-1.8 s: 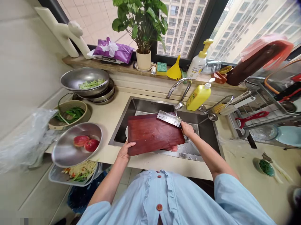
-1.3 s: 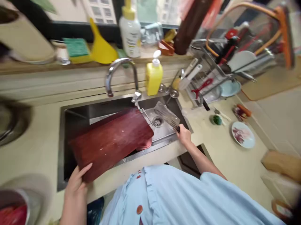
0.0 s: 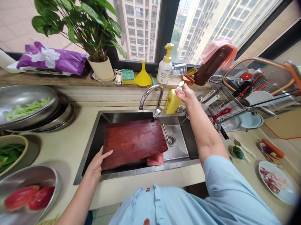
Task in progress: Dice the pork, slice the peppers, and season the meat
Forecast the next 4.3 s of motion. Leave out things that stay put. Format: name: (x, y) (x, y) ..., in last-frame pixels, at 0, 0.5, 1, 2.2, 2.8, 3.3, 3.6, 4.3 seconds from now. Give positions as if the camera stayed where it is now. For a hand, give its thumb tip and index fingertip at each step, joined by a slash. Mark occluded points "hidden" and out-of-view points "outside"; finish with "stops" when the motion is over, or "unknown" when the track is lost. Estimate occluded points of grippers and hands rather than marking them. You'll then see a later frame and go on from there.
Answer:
reddish-brown wooden cutting board: (134, 142) (133, 142) (135, 141) (135, 131) (135, 130) (136, 128) (136, 129) (137, 130)
left hand: (114, 152)/(113, 146) (114, 152)/(113, 146) (114, 151)/(113, 145) (116, 132)/(117, 129) (117, 129)/(118, 127) (118, 131)/(119, 128) (118, 133)/(118, 131) (117, 131)/(119, 134)
right hand: (184, 82)/(183, 87) (182, 82)/(184, 84) (187, 80)/(186, 87) (155, 108)/(155, 113) (156, 108)/(155, 112) (129, 130)/(134, 122) (141, 136)/(142, 127) (130, 129)/(133, 121)

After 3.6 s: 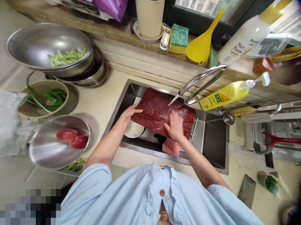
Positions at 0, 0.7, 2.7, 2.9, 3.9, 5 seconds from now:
steel cleaver with black handle: (246, 194) (246, 194) (194, 138) (173, 119) (172, 117) (170, 113)
right hand: (164, 122)/(169, 112) (155, 110)/(161, 102) (198, 160)/(201, 163) (179, 136)/(185, 136) (161, 124)/(171, 114) (180, 125)/(182, 124)

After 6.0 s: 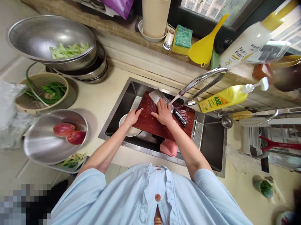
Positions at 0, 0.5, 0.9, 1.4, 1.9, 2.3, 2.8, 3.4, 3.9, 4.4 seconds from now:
steel cleaver with black handle: (166, 105) (164, 106) (181, 108) (224, 156) (177, 139) (199, 138) (155, 123) (157, 131) (157, 120) (195, 134)
right hand: (152, 112)/(157, 102) (175, 120)/(176, 117) (197, 126)/(193, 114) (228, 183)/(231, 178) (177, 164)/(176, 163) (193, 157)/(192, 155) (159, 143)/(161, 144) (165, 152)/(166, 152) (160, 142)/(162, 143) (196, 152)/(197, 150)

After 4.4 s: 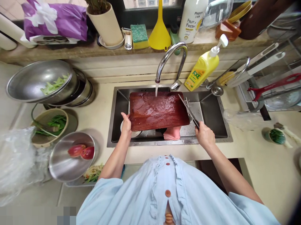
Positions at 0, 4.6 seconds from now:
steel cleaver with black handle: (189, 112) (253, 157)
left hand: (121, 113)/(133, 113) (125, 104)/(134, 106)
right hand: (195, 128)/(196, 126) (158, 124)/(156, 114)

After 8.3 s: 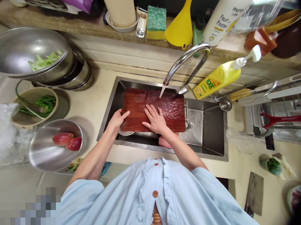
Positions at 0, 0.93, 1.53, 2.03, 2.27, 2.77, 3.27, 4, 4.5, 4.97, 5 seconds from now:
reddish-brown wooden cutting board: (153, 111) (155, 112) (156, 112) (155, 112) (155, 111) (155, 111) (155, 113) (156, 127) (158, 147) (210, 191) (220, 204)
left hand: (131, 111)/(129, 111) (128, 107)/(131, 112) (139, 112)/(131, 105) (134, 107)/(131, 105) (133, 106)/(131, 106) (133, 107)/(131, 105) (130, 112)/(130, 109) (130, 124)/(130, 119) (140, 134)/(139, 122) unknown
right hand: (148, 119)/(150, 107) (131, 119)/(127, 111) (181, 100)/(180, 99) (180, 88)/(180, 91) (179, 89)/(179, 91) (159, 100)/(157, 100) (164, 100)/(169, 94) (193, 130)/(198, 134) (202, 163)/(203, 168) outside outside

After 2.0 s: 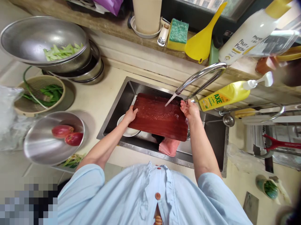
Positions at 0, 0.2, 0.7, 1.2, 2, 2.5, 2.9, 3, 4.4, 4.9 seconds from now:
reddish-brown wooden cutting board: (159, 117) (159, 117) (159, 116) (159, 118) (160, 134) (160, 154) (206, 207) (216, 224) outside outside
steel cleaver with black handle: (251, 207) (251, 207) (251, 207) (251, 207) (251, 207) (251, 207) (251, 207) (251, 207) outside outside
left hand: (138, 109)/(136, 106) (138, 109)/(136, 108) (138, 109)/(136, 107) (135, 114)/(135, 111) (135, 127)/(134, 122) (143, 139)/(143, 126) unknown
right hand: (188, 98)/(187, 101) (187, 99)/(186, 101) (166, 107)/(164, 106) (170, 107)/(175, 101) (198, 142)/(201, 147) (203, 178)/(203, 183) outside outside outside outside

